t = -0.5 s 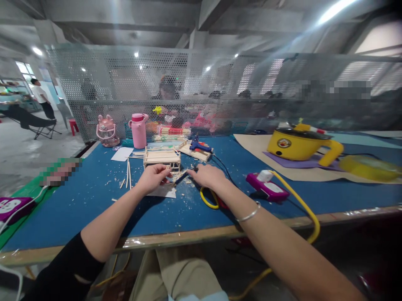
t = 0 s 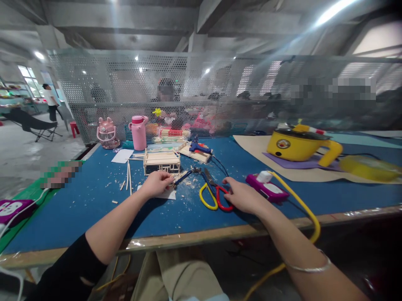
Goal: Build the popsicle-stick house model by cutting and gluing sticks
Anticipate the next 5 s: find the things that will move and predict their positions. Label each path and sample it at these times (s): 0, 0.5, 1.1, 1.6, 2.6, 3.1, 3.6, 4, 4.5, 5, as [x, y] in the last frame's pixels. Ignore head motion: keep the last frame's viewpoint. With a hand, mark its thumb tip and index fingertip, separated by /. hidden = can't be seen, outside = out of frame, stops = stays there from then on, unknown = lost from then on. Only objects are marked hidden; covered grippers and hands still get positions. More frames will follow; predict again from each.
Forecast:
scissors with red and yellow handles: [212, 187] [212, 165] [180, 165] [188, 166] [185, 178] [185, 180] [184, 179] [182, 179] [193, 170] [183, 177]
small wooden stick: [174, 177] [183, 173] [175, 170] [169, 166] [170, 173] [170, 175] [169, 175] [169, 177] [173, 173] [178, 177]
left hand: [175, 178]/[173, 184] [183, 176]/[183, 179] [179, 172]/[178, 177] [170, 162]/[170, 164] [173, 172]/[173, 176] [170, 174]/[171, 179] [168, 175]/[170, 179] [170, 177]/[175, 177] [173, 168]/[172, 170] [177, 175]/[178, 178]
right hand: [226, 192]/[223, 185] [221, 164]/[220, 155] [178, 176]/[172, 165] [180, 174]/[177, 163] [178, 194]/[176, 172] [187, 184]/[176, 176] [187, 183]/[176, 176] [184, 183]/[175, 173] [185, 172]/[183, 163] [175, 184]/[174, 167]

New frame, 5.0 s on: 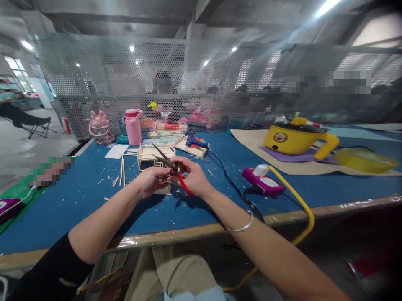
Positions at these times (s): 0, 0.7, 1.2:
scissors with red and yellow handles: [178, 171] [181, 167] [200, 163]
small wooden stick: [172, 172] [173, 170] [169, 165]
left hand: [171, 170]/[173, 173] [174, 171]/[166, 155] [171, 168]/[167, 157]
right hand: [169, 179]/[168, 162] [169, 176]/[172, 160] [195, 170]/[197, 161]

